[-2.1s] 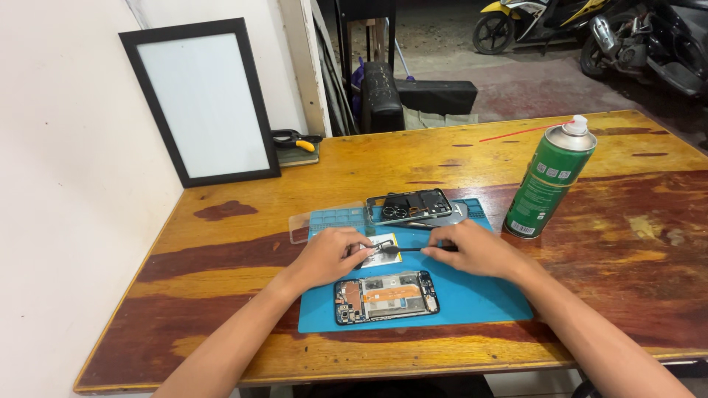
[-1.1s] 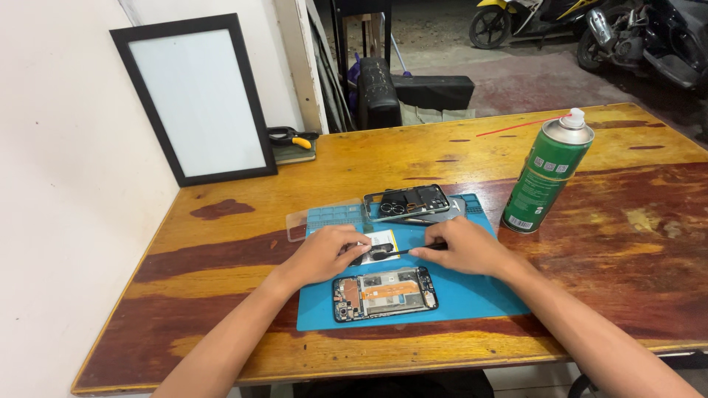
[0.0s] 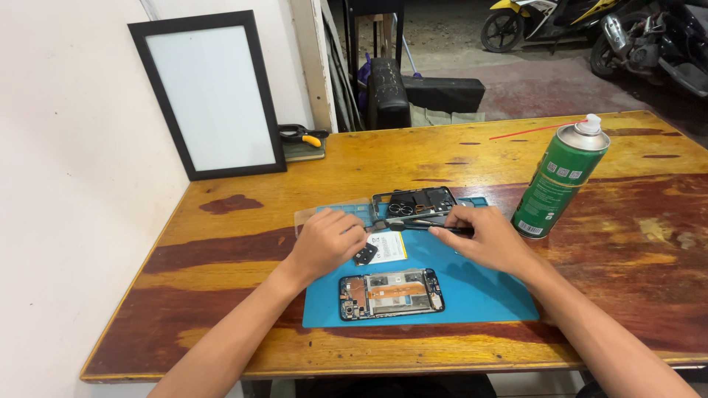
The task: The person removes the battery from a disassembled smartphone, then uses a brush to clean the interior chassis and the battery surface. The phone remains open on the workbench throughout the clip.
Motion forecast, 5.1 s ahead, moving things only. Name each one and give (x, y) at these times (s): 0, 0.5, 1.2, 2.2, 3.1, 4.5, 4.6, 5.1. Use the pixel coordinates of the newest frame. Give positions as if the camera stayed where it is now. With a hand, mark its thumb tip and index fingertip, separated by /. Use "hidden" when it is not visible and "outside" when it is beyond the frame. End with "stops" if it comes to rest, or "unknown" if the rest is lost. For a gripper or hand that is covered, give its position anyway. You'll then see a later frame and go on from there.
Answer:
small black cleaning brush: (428, 227) (429, 227) (428, 232) (418, 234) (421, 239) (416, 246) stops
small black phone speaker module: (373, 228) (374, 227) hidden (398, 246) (370, 238) (373, 249) stops
left hand: (365, 236)/(357, 238) (370, 236)/(369, 225) (371, 238)/(379, 228) (388, 250)/(396, 246) (368, 241)/(368, 237) (374, 254)/(379, 246) stops
right hand: (435, 232)/(451, 234) (436, 232)/(452, 233) (433, 238)/(448, 238) (419, 250)/(418, 254) (429, 238)/(446, 249) (423, 248)/(441, 252) (431, 245)/(448, 252) (426, 247)/(441, 251)

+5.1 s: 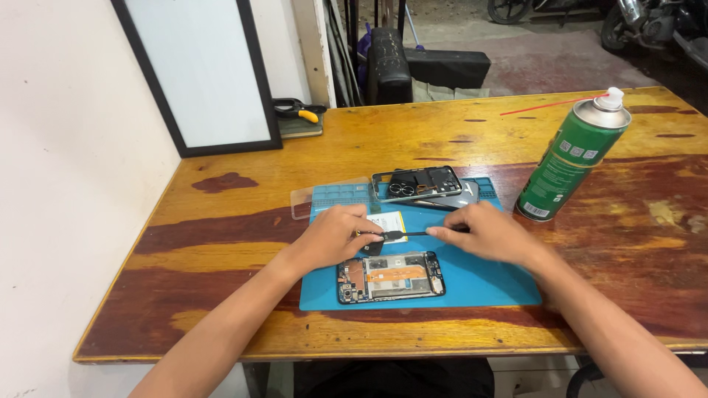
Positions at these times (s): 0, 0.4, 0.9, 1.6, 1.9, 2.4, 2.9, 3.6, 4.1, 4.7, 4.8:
small black cleaning brush: (423, 233) (421, 235) (442, 203) (437, 209) (436, 214) (422, 224) (420, 234) (397, 276) (431, 236) (446, 209) (445, 209)
small black phone speaker module: (378, 235) (377, 237) (384, 223) (380, 233) (380, 234) (389, 233) (395, 238) (395, 245) (399, 231) (415, 235) (414, 235)
left hand: (378, 241)/(382, 234) (377, 241)/(384, 234) (365, 217)/(383, 219) (374, 225)/(382, 229) (373, 226)/(381, 227) (379, 232)/(381, 225) (399, 247)/(399, 236) (394, 234)/(385, 249) (398, 232)/(396, 238) stops
right hand: (430, 233)/(446, 238) (429, 235)/(447, 242) (449, 200)/(462, 205) (443, 211)/(460, 217) (442, 214)/(459, 220) (422, 249)/(429, 224) (424, 243)/(415, 237) (416, 278)/(412, 244) (431, 241)/(428, 240) (436, 226)/(444, 248) (435, 227)/(443, 246)

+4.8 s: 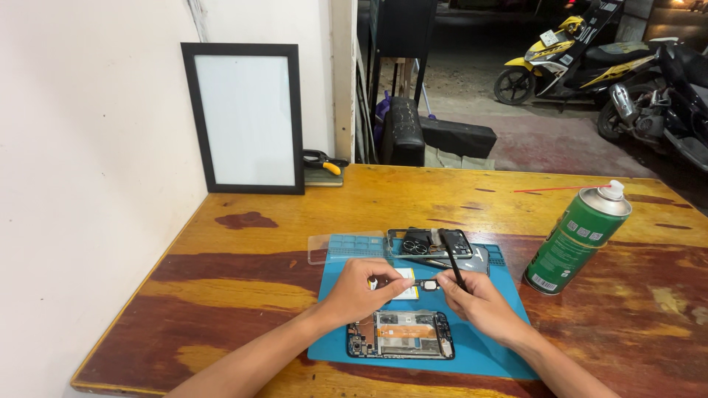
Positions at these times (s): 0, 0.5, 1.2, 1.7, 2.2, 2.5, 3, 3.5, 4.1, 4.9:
small black cleaning brush: (452, 262) (439, 274) (436, 283) (428, 287) (433, 287) stops
small black phone speaker module: (423, 284) (396, 283) (395, 288) (391, 286) (392, 287) stops
left hand: (409, 285)/(404, 289) (390, 283)/(393, 277) (389, 285)/(397, 284) (395, 294)/(394, 285) stops
right hand: (442, 278)/(449, 298) (448, 273)/(463, 291) (441, 285)/(461, 293) (433, 289)/(459, 298) (440, 289)/(463, 301) (433, 290)/(461, 301) (441, 287)/(463, 298) (434, 291)/(458, 294) (434, 291)/(462, 298) (437, 288)/(469, 297)

